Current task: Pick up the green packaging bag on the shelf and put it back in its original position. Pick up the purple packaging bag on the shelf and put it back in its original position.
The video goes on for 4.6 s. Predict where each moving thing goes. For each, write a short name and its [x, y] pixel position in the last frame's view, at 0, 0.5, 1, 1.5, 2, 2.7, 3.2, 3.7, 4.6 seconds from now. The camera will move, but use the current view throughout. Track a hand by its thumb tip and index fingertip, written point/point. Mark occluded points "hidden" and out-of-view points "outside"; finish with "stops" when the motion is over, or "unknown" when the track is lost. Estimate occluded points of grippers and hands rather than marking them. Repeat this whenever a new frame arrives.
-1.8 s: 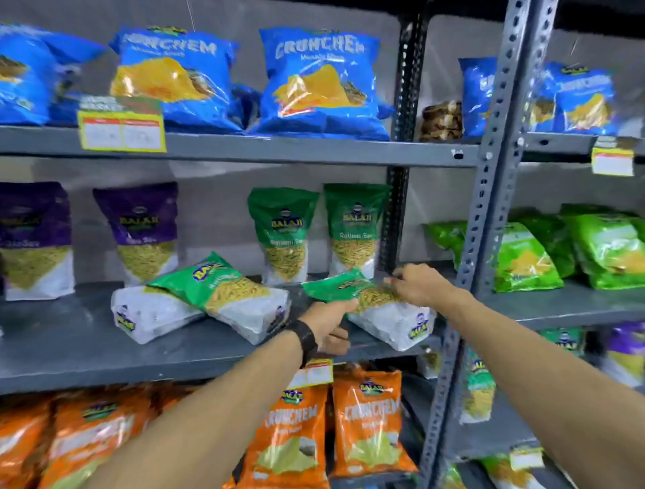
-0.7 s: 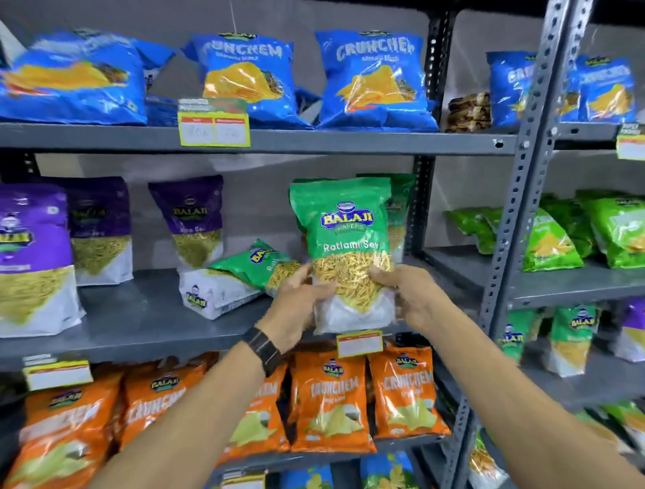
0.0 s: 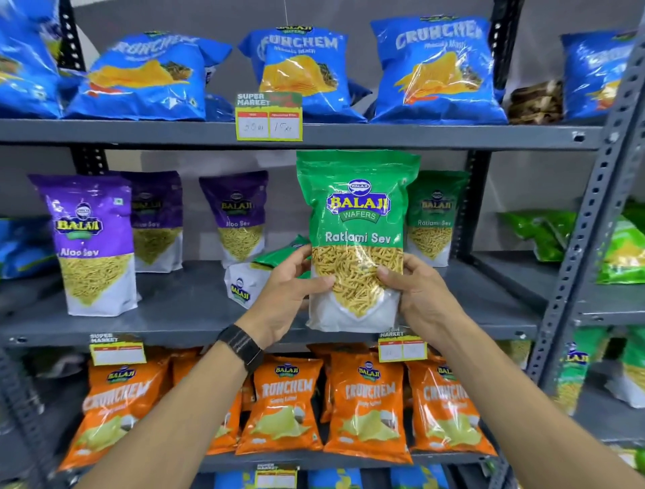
green Balaji Ratlami Sev bag: [357, 242] [445, 233] [457, 249] [463, 246] stops
green Balaji Ratlami Sev bag: [285, 254] [285, 254] [285, 254] [285, 254] [324, 275] [314, 251] [308, 245] [355, 239] [371, 245]
left hand: [335, 282]/[329, 251] [442, 261]/[421, 238] [453, 277]/[437, 252] [364, 251]/[354, 231] [338, 272]/[341, 281] [305, 289]/[300, 271] [291, 290]/[289, 266] [343, 274]/[339, 253] [262, 243]/[265, 238]
right hand: [375, 275]/[377, 261] [464, 259]/[469, 243] [472, 270]/[482, 257] [397, 261]/[399, 255] [351, 266]/[363, 277] [338, 290]/[347, 287] [331, 297]/[341, 286] [369, 276]/[375, 265] [326, 281]/[332, 275]

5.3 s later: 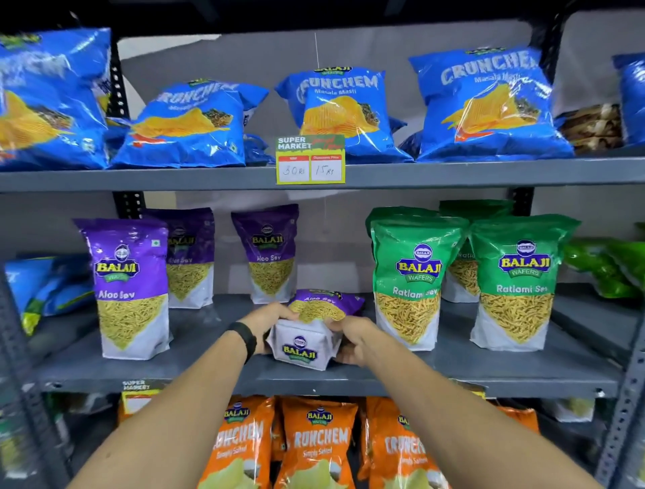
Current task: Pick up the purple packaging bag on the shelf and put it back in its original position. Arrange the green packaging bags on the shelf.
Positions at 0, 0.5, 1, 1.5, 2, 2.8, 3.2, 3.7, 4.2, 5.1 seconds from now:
purple Balaji Aloo Sev bag: [312, 325] [298, 315] [287, 315] [272, 302] [270, 294] [222, 297] [223, 296] [216, 293] stops
left hand: [299, 320]/[294, 322] [281, 353]/[279, 327] [262, 382]/[249, 330] [258, 352]/[251, 320] [256, 341]/[250, 314] [202, 346]/[197, 326] [201, 346]/[199, 325] [171, 328]/[176, 319] [389, 326]/[370, 300] [412, 335]/[400, 308]
right hand: [325, 328]/[323, 329] [320, 352]/[328, 326] [325, 373]/[334, 329] [299, 347]/[304, 317] [286, 343]/[297, 316] [236, 349]/[244, 328] [234, 349]/[245, 326] [276, 342]/[285, 311] [428, 324]/[443, 302] [468, 251]/[458, 251]

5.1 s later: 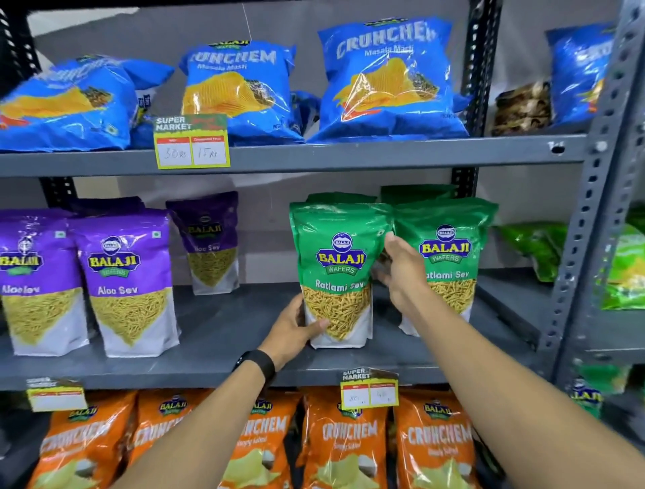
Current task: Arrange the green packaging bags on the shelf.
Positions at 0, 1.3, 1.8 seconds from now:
green Balaji Ratlami Sev bag: [446, 268] [431, 271] [440, 277]
left hand: [329, 324]/[322, 296] [447, 315]/[397, 286] [458, 326]/[434, 300]
right hand: [385, 237]/[377, 237] [482, 241]/[469, 250] [478, 292]/[478, 283]

